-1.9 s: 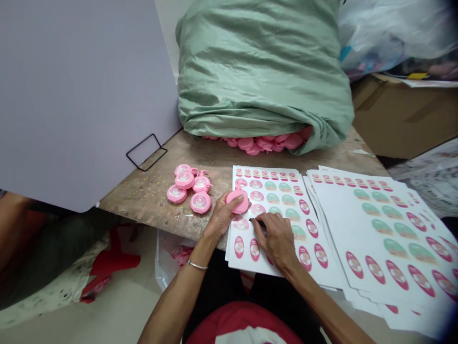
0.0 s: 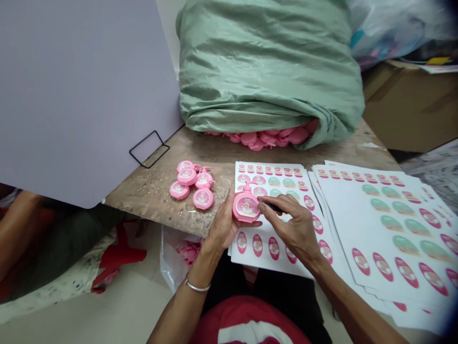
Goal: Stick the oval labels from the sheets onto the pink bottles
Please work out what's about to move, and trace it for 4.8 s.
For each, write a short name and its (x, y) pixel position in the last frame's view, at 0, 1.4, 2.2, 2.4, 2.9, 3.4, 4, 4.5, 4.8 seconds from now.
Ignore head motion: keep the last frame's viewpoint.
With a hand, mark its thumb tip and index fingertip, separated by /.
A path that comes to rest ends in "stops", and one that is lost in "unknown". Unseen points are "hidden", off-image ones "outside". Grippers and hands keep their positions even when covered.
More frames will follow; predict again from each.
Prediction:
pink pump bottle: (246, 206) (245, 208) (190, 204) stops
pink pump bottle: hidden hidden hidden hidden (254, 241) (247, 210) stops
black craft knife: (273, 206) (286, 194) (284, 204) (283, 207) (281, 214) (279, 201) (277, 203) (279, 207) (274, 207)
pink oval label: (247, 206) (245, 207) (190, 204) stops
pink oval label: hidden hidden (261, 206) (261, 206) (261, 206) (261, 206) (259, 205) (252, 208) (247, 208)
left hand: (235, 190)/(251, 193) (254, 209)/(252, 196) (188, 198)/(188, 197) (186, 198)/(182, 195) (262, 236)/(266, 229) (251, 198)/(252, 200) (250, 200)/(252, 202) (233, 193)/(247, 192) (234, 194)/(246, 191)
right hand: (260, 206)/(258, 200) (266, 197)/(271, 185) (272, 148)/(275, 147) (276, 149)/(275, 149) (272, 218)/(272, 224) (274, 200)/(275, 202) (267, 202)/(276, 204) (262, 202)/(259, 201) (256, 204)/(252, 201)

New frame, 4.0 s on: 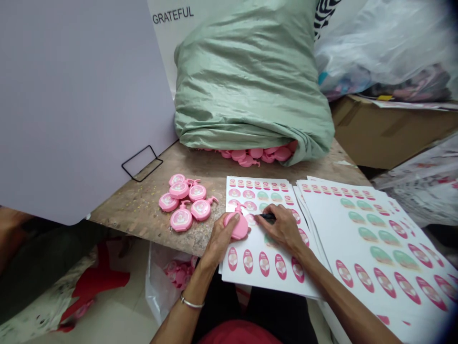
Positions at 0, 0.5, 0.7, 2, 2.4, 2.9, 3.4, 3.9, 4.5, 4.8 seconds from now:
pink pump bottle: (237, 226) (235, 223) (236, 223) (234, 222) (232, 224) (232, 232) (203, 231) stops
pink pump bottle: hidden hidden hidden hidden hidden hidden hidden hidden (235, 233) (236, 260)
black craft knife: (266, 217) (266, 221) (261, 221) (258, 219) (257, 218) (243, 215) (253, 171) (256, 183) (263, 208) (258, 227)
pink oval label: (249, 219) (241, 222) (237, 222) (234, 222) (233, 224) (232, 232) (203, 231) stops
left hand: (239, 214)/(242, 216) (223, 207)/(237, 206) (224, 208)/(236, 205) (221, 206)/(235, 205) (238, 218)/(239, 212) (225, 225)/(225, 217) (203, 221)/(203, 220) (204, 223)/(199, 216) (227, 237)/(220, 216) (241, 251)/(247, 249)
right hand: (256, 216)/(265, 218) (251, 216)/(248, 214) (245, 218)/(242, 215) (243, 218)/(242, 214) (243, 217)/(242, 211) (224, 224)/(234, 204) (249, 173)/(250, 170) (245, 161)/(245, 163) (247, 214)/(248, 217) (245, 231)/(242, 233)

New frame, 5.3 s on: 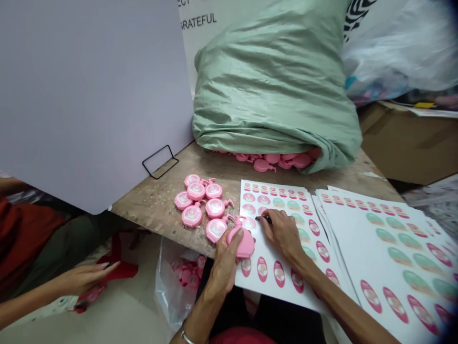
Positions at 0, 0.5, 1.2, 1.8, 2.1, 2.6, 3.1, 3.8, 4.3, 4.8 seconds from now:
black craft knife: (266, 219) (267, 221) (263, 212) (271, 226) (277, 235) (274, 233) stops
pink oval label: (249, 224) (249, 224) (248, 221) (252, 231) (249, 237) stops
left hand: (242, 229)/(243, 227) (243, 229)/(243, 224) (243, 231)/(244, 228) (232, 222)/(242, 219) stops
right hand: (263, 217)/(263, 219) (261, 220)/(264, 224) (251, 215)/(262, 218) (262, 225)/(257, 225) (258, 232)/(254, 228) stops

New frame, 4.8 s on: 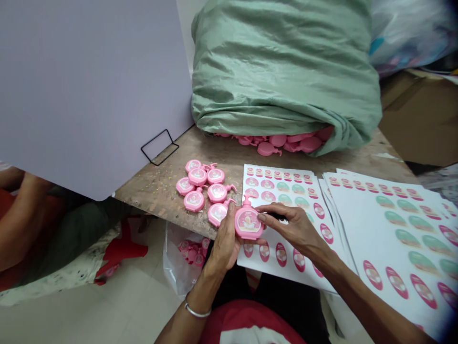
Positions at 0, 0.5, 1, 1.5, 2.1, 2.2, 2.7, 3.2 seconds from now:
pink pump bottle: (194, 201) (194, 201) (194, 201) (194, 201) (194, 201) (194, 201) (194, 201) (185, 229)
pink pump bottle: (218, 214) (218, 214) (218, 214) (218, 214) (218, 214) (218, 214) (216, 214) (207, 234)
pink pump bottle: (248, 223) (248, 222) (248, 223) (203, 228) (173, 191) (175, 189) (180, 192) (167, 224)
pink pump bottle: (185, 186) (185, 186) (185, 186) (185, 186) (185, 186) (185, 186) (187, 184) (173, 209)
pink pump bottle: (218, 193) (218, 193) (218, 193) (218, 193) (218, 193) (218, 193) (211, 193) (202, 210)
black craft knife: (276, 216) (276, 215) (275, 203) (278, 199) (288, 203) stops
pink oval label: (194, 200) (194, 200) (194, 200) (194, 200) (194, 200) (194, 200) (194, 200) (185, 228)
pink oval label: (218, 213) (218, 213) (218, 213) (218, 213) (218, 213) (218, 213) (216, 213) (206, 233)
pink oval label: (248, 222) (250, 222) (249, 223) (205, 227) (172, 190) (175, 188) (180, 191) (166, 223)
left hand: (234, 204)/(248, 204) (247, 210)/(253, 206) (247, 214)/(246, 206) (208, 217)/(207, 218) (170, 181)/(174, 184) (172, 179)/(177, 183) (184, 173)/(192, 173) (168, 204)/(176, 201)
right hand: (258, 215)/(255, 212) (258, 215)/(255, 211) (255, 213)/(265, 188) (276, 200)/(274, 199) (231, 232)/(230, 190) (225, 235)/(223, 190) (216, 232)/(214, 190) (210, 253)/(201, 209)

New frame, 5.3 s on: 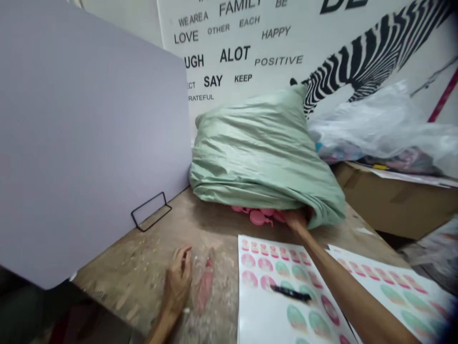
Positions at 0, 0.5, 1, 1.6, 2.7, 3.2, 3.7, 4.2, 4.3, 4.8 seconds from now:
pink pump bottle: hidden hidden hidden (223, 265) (260, 303) stops
black craft knife: (291, 292) (291, 292) (291, 292) (291, 292) (295, 280) (292, 290) (293, 291) (294, 292) (294, 292) (296, 289)
heap of pink bottles: (263, 215) (258, 220) (254, 224) stops

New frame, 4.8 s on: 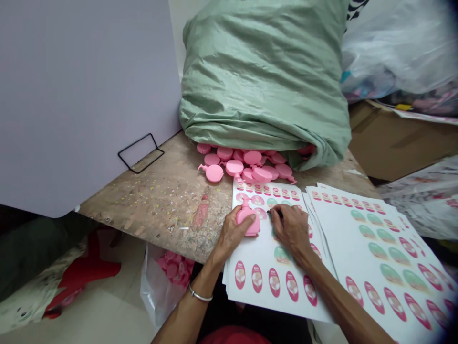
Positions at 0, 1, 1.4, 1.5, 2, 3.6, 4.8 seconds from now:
pink pump bottle: (248, 222) (245, 222) (224, 228) (220, 228) (205, 231) hidden (205, 254)
black craft knife: (278, 213) (287, 214) (247, 221) (242, 222) (227, 223) stops
pink oval label: (260, 213) (265, 212) (226, 227) (221, 227) (207, 230) (204, 233) (206, 254)
left hand: (257, 213)/(254, 212) (238, 203)/(247, 206) (212, 208)/(220, 199) (206, 208)/(214, 198) (185, 211)/(208, 205) unknown
right hand: (272, 211)/(273, 212) (273, 209)/(271, 208) (234, 221)/(230, 215) (229, 222)/(225, 215) (214, 226)/(212, 218) (213, 226)/(210, 220) (213, 224)/(215, 229)

